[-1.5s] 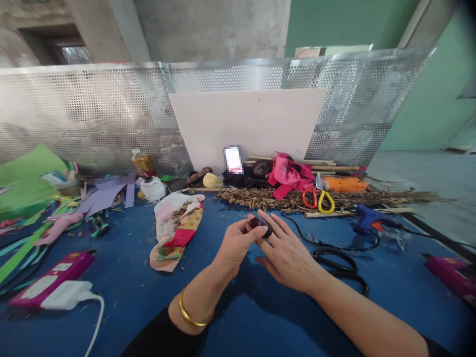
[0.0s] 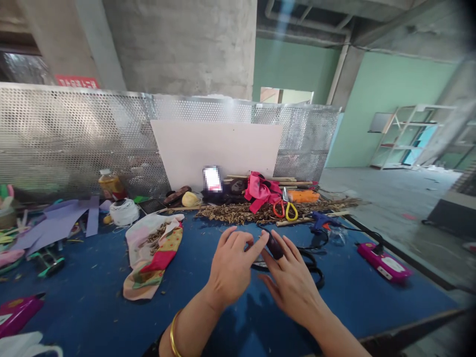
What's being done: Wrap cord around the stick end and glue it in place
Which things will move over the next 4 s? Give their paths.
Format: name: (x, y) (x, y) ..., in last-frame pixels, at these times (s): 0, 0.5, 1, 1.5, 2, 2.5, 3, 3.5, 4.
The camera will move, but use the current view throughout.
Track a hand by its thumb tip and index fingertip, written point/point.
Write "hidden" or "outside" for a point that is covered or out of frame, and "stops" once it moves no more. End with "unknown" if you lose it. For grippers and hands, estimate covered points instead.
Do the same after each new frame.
large black scissors: (306, 268) (306, 268) (306, 268) (288, 264) (293, 262) (368, 246) (327, 253) (271, 265) (278, 260)
left hand: (252, 250)/(269, 238) (257, 259)/(275, 246) (256, 251)/(262, 239) (254, 255)/(258, 248) (243, 240)/(247, 234) (247, 242)/(249, 238) (248, 244)/(252, 242) (242, 238)/(247, 235) (219, 215)/(216, 214)
right hand: (266, 271)/(257, 244) (270, 275)/(263, 247) (285, 265)/(279, 259) (308, 268)/(289, 252) (305, 273)/(290, 248) (398, 246)/(354, 225) (318, 250)/(312, 235) (282, 269)/(275, 253) (248, 263)/(241, 249)

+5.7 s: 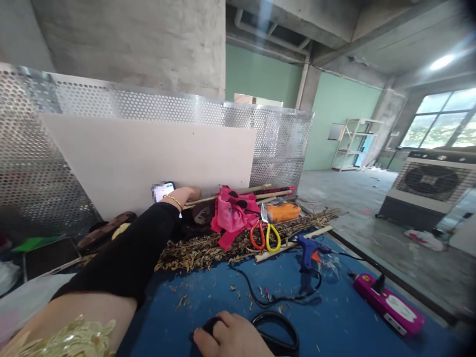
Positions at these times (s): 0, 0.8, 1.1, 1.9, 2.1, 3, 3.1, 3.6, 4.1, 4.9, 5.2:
cord-wrapped stick with red loop: hidden (244, 166) (357, 206) hidden outside outside (348, 332) (326, 334) (288, 327) outside outside
right hand: (204, 353)/(195, 336) outside/(198, 322) (307, 251)/(291, 226) outside outside/(394, 315) unknown

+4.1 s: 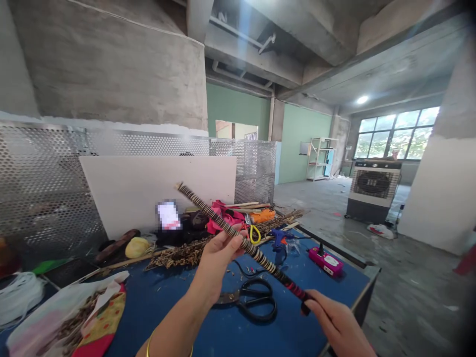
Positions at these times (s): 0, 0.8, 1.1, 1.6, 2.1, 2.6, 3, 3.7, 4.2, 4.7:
cord-wrapped stick with red loop: (257, 255) (248, 272) (255, 272) (279, 267) (277, 260) (276, 264) (273, 254) (270, 259) (260, 254) (258, 254)
left hand: (244, 234)/(243, 230) (213, 222)/(218, 224) (203, 219)/(209, 218) (207, 223)/(208, 225) (238, 237)/(236, 235) (250, 242)/(250, 243) (237, 240)/(240, 238) (234, 242)/(238, 239) (238, 242)/(238, 240) (231, 234)/(235, 236)

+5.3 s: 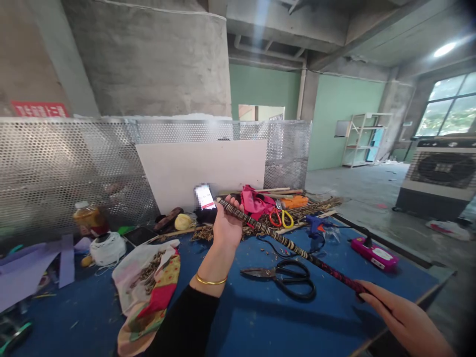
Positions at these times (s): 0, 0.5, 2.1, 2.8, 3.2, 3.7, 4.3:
cord-wrapped stick with red loop: (290, 245) (282, 242) (279, 219) (304, 228) (293, 235) (291, 232) (297, 236)
left hand: (219, 202)/(229, 198) (213, 195)/(224, 194) (259, 205)/(259, 217) (257, 208)/(253, 225) (280, 238)/(283, 228) (282, 235)/(283, 229) (286, 239)/(287, 231)
right hand: (363, 297)/(352, 285) (354, 298)/(344, 287) (330, 237)/(325, 224) (363, 261)/(359, 242) (346, 248)/(346, 232) (339, 233)/(335, 224) (326, 236)/(326, 228)

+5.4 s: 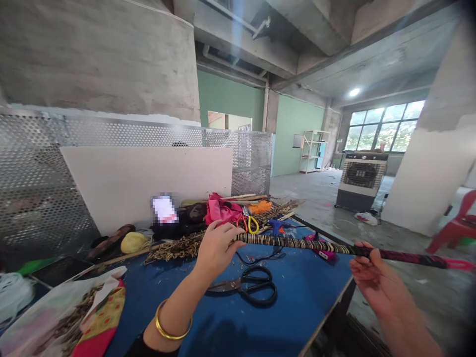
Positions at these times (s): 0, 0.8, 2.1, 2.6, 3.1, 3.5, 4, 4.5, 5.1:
cord-wrapped stick with red loop: (327, 247) (335, 251) (322, 249) (278, 226) (224, 199) (225, 201) (239, 205) stops
left hand: (243, 241)/(246, 234) (247, 240)/(247, 234) (234, 235)/(237, 228) (221, 233)/(224, 222) (182, 217)/(175, 206) (173, 218)/(172, 225) (154, 222)/(154, 218) outside outside

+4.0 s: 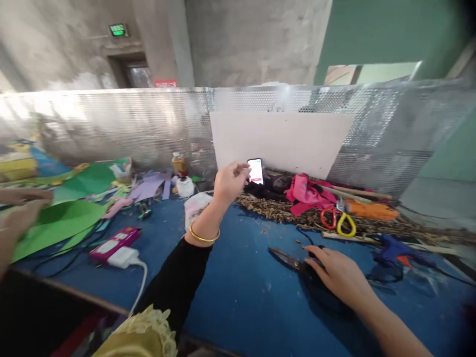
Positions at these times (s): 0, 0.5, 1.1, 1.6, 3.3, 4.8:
red and yellow handled scissors: (338, 218) (338, 218) (338, 218) (338, 218) hidden (344, 185)
left hand: (245, 171)/(246, 168) (205, 230)/(202, 232) (213, 236)/(209, 236) (217, 236)/(212, 239) (303, 213)/(305, 213) (316, 203)/(318, 205)
right hand: (307, 261)/(303, 251) (303, 264)/(300, 258) (320, 271)/(316, 263) (327, 287)/(310, 263) unknown

